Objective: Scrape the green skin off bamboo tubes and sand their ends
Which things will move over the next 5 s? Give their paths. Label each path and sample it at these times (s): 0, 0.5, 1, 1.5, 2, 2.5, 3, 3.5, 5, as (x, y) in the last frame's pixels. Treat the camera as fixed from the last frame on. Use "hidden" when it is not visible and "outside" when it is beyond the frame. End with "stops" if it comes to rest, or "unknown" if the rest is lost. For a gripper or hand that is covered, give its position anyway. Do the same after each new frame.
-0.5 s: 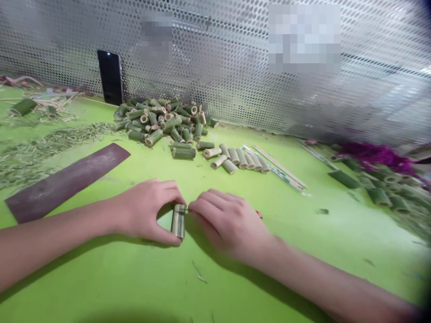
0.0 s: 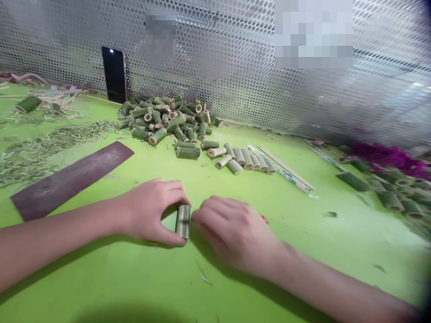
red-handled utility knife: (263, 220) (266, 222) (266, 223) (267, 225) (267, 227) (267, 221) (272, 227) (270, 217) (273, 222)

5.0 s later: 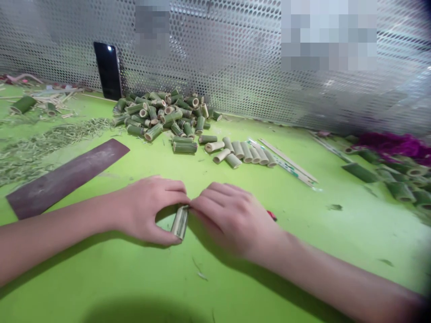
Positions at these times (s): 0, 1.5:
red-handled utility knife: (271, 216) (282, 238)

